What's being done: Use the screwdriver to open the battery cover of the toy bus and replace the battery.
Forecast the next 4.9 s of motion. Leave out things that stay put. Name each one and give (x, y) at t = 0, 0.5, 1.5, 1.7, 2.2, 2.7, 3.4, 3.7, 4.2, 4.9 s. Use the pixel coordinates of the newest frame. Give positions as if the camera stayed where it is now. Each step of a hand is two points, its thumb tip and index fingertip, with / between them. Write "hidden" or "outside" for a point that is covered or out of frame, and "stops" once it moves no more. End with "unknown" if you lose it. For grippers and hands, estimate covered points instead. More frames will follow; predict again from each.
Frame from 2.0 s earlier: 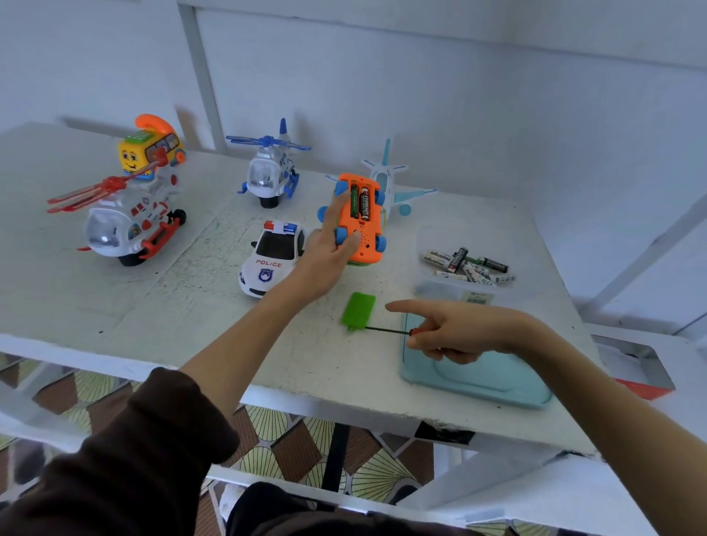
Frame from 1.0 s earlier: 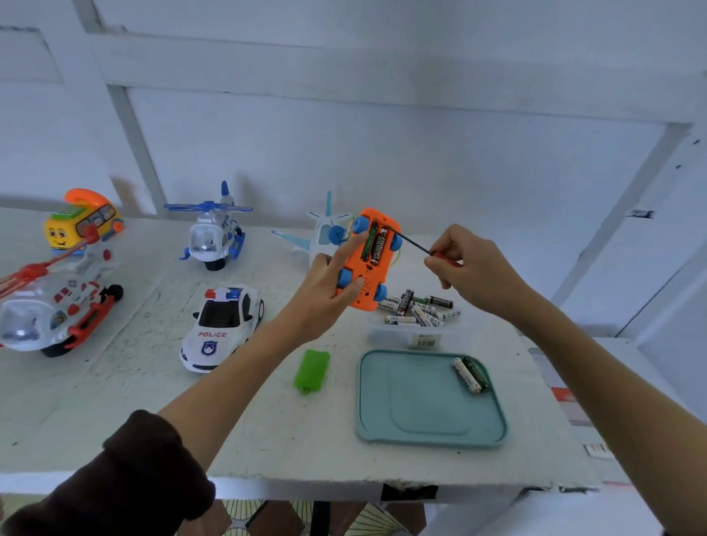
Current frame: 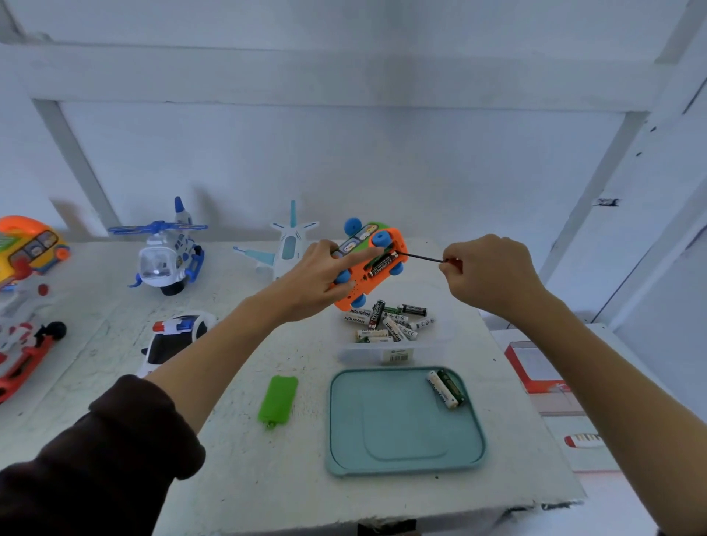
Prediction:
green and orange toy bus: (369, 265) (375, 261) (381, 237) (374, 246) (380, 258) (384, 251) (284, 254) (261, 283) (293, 283) (328, 281)
red-handled screwdriver: (444, 261) (463, 274) (415, 275) (436, 253) (436, 250) (448, 272) (310, 396) (292, 433) stops
black and white battery: (382, 263) (384, 313) (384, 313) (384, 313) (384, 313) (384, 313) hidden hidden hidden hidden
green battery: (373, 261) (375, 247) (379, 221) (379, 231) (386, 247) (421, 315) hidden hidden hidden hidden
left hand: (356, 273)/(378, 242) (360, 270)/(382, 237) (372, 245)/(373, 208) (361, 254)/(372, 218) (363, 266)/(383, 231) (371, 261)/(392, 233) (280, 271)/(271, 231) (251, 304)/(243, 259) (282, 306)/(272, 260) (318, 301)/(312, 258)
right hand: (445, 253)/(449, 259) (470, 267)/(473, 281) (416, 271)/(419, 279) (441, 249)/(441, 253) (443, 244)/(440, 249) (457, 267)/(450, 276) (322, 388)/(304, 380) (312, 420)/(294, 422) (375, 388)/(360, 379) (432, 402)/(420, 371)

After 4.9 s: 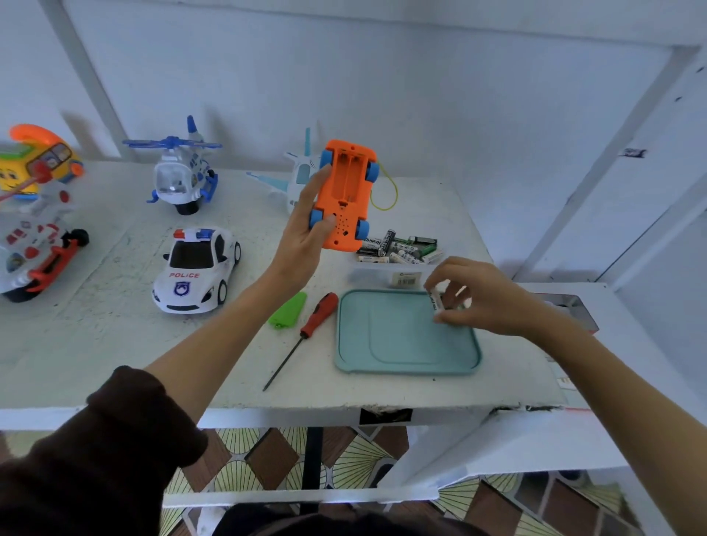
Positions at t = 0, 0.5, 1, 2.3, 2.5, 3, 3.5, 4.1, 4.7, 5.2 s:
green and orange toy bus: (345, 196) (355, 202) (358, 201) (373, 201) (373, 201) (375, 205) (375, 206) (372, 202) (374, 203) (319, 168)
white battery: (436, 301) (377, 191) (368, 180) (381, 183) (381, 184) (382, 187) (383, 199) (379, 173) (381, 172) (322, 146)
green battery: (451, 308) (451, 308) (451, 308) (444, 312) (443, 311) (428, 222) (378, 181) (369, 183) (369, 183) (308, 147)
left hand: (334, 215)/(330, 171) (350, 217)/(343, 175) (353, 218)/(348, 170) (366, 219)/(356, 177) (366, 219)/(358, 178) (369, 222)/(359, 181) (369, 224)/(360, 181) (364, 223)/(354, 179) (370, 221)/(359, 176) (313, 192)/(295, 149)
right hand: (435, 318)/(426, 291) (384, 183)/(371, 185) (362, 169)/(373, 163) (448, 331)/(421, 297) (447, 329)/(423, 301) (435, 223)/(425, 218) (384, 186)/(386, 182) (372, 199)/(373, 186) (370, 190)/(375, 194) (357, 175)/(354, 150)

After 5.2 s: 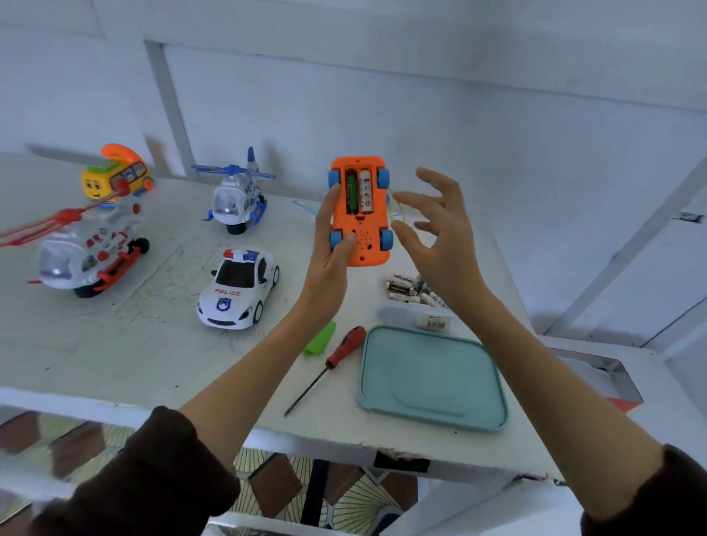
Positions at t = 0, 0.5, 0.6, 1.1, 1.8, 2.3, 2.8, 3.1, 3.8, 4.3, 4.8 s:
green and orange toy bus: (360, 210) (248, 205) (243, 206) (279, 234) (319, 269) (320, 270) (318, 271) (316, 270) (319, 271) stops
green battery cover: (320, 339) (301, 344) (299, 342) (340, 279) (311, 247) (308, 249) (306, 249) (305, 251) (309, 252) (311, 257) (314, 259)
white battery: (366, 191) (249, 183) (244, 186) (280, 215) hidden hidden hidden hidden hidden hidden hidden
green battery: (352, 191) (234, 186) (229, 188) (267, 217) hidden hidden hidden hidden hidden hidden hidden
left hand: (352, 232)/(340, 191) (242, 229)/(221, 188) (238, 231)/(213, 187) (274, 254)/(256, 216) (317, 288)/(306, 253) (318, 290)/(309, 255) (319, 290)/(307, 252) (320, 288)/(307, 253) (319, 289)/(307, 250) stops
right hand: (395, 220)/(395, 197) (296, 330)/(310, 308) (298, 335)/(308, 310) (348, 279)/(350, 271) (332, 262)/(330, 248) (330, 263)/(328, 249) (330, 268)/(326, 248) (329, 266)/(325, 248) (320, 273)/(329, 262) (332, 268)/(331, 258) (328, 268)/(332, 268)

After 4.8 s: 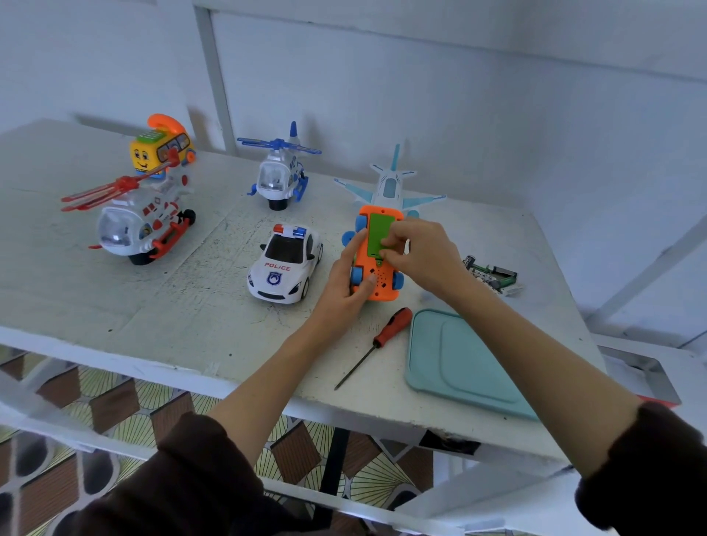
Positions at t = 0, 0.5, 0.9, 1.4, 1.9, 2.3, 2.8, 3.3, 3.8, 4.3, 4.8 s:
green and orange toy bus: (377, 253) (373, 249) (372, 250) (373, 252) (376, 254) (378, 256) (382, 259) (383, 262) (382, 260) (388, 264) (381, 259)
red-handled screwdriver: (374, 346) (374, 346) (379, 345) (428, 251) (437, 268) (437, 269) (434, 269) (428, 266) (426, 270) (436, 274) (433, 271)
green battery cover: (380, 235) (375, 233) (373, 234) (374, 234) (378, 237) (380, 238) (387, 244) (392, 246) (387, 245) (399, 252) (387, 244)
left hand: (376, 272)/(365, 230) (373, 270)/(361, 229) (373, 271)/(359, 232) (372, 271)/(358, 231) (374, 276)/(362, 234) (378, 276)/(364, 234) (378, 284)/(368, 238) (383, 286)/(372, 240) (382, 286)/(369, 239) (388, 291)/(383, 242) (384, 285)/(373, 240)
right hand: (382, 247)/(386, 247) (394, 314)/(383, 310) (392, 339)/(381, 331) (443, 256)/(426, 248) (452, 263)/(437, 262) (450, 263)/(439, 266) (437, 259)/(438, 250) (427, 255)/(436, 242) (416, 269)/(439, 251) (417, 278)/(456, 259) (415, 278)/(438, 251)

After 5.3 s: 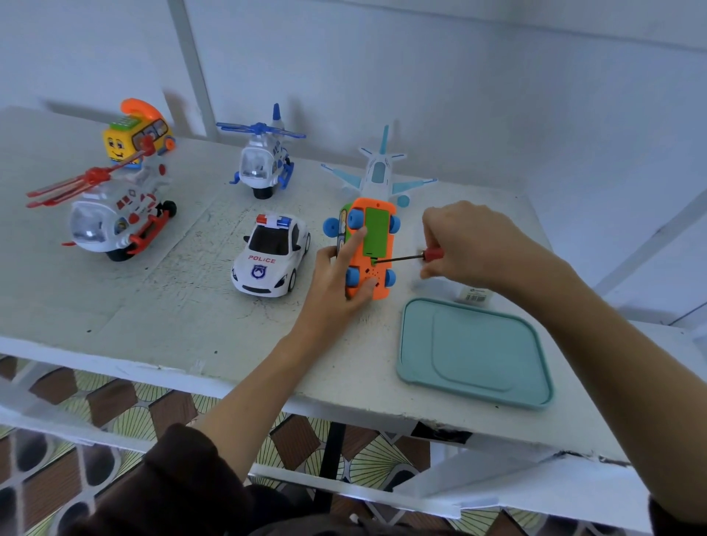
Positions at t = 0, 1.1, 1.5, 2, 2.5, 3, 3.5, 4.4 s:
green and orange toy bus: (369, 248) (368, 248) (363, 247) (362, 247) (365, 249) (327, 188) (243, 168) (196, 131)
red-handled screwdriver: (422, 256) (422, 256) (415, 248) (415, 249) (425, 259) (401, 232) (346, 293) (339, 300)
green battery cover: (376, 232) (373, 232) (369, 230) (366, 231) (373, 233) (327, 167) (236, 141) (185, 102)
left hand: (368, 275)/(358, 228) (369, 277)/(358, 228) (365, 275)/(353, 229) (367, 274)/(350, 228) (369, 280)/(355, 230) (338, 220)/(305, 166) (258, 204)/(209, 148) (207, 162)/(151, 98)
right hand: (410, 268)/(431, 242) (407, 280)/(426, 247) (400, 250)/(418, 238) (412, 251)/(416, 234) (415, 235)/(457, 252) (409, 237)/(407, 235) (353, 284)/(343, 280) (206, 91)/(208, 62)

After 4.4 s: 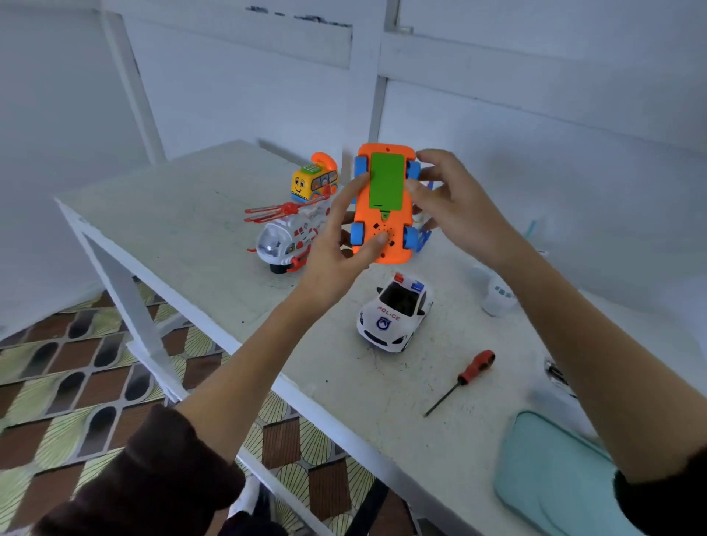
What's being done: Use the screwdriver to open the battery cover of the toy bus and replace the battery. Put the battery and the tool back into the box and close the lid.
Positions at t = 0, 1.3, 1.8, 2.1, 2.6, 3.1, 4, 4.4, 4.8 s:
green and orange toy bus: (386, 203) (194, 166) (207, 197) (210, 197) (216, 196) (217, 189) stops
left hand: (385, 228)/(365, 175) (152, 163)/(145, 153) (177, 200)/(162, 168) (184, 196)/(183, 180) (180, 189)/(187, 179) (182, 189)/(172, 173) (303, 209)/(312, 182) (444, 339)/(458, 312) (457, 315)/(473, 294)
right hand: (405, 177)/(410, 154) (184, 141)/(192, 143) (201, 183)/(203, 170) (194, 170)/(212, 164) (203, 171)/(214, 162) (201, 175)/(232, 163) (340, 206)/(331, 187) (495, 362)/(468, 345) (477, 366)/(461, 359)

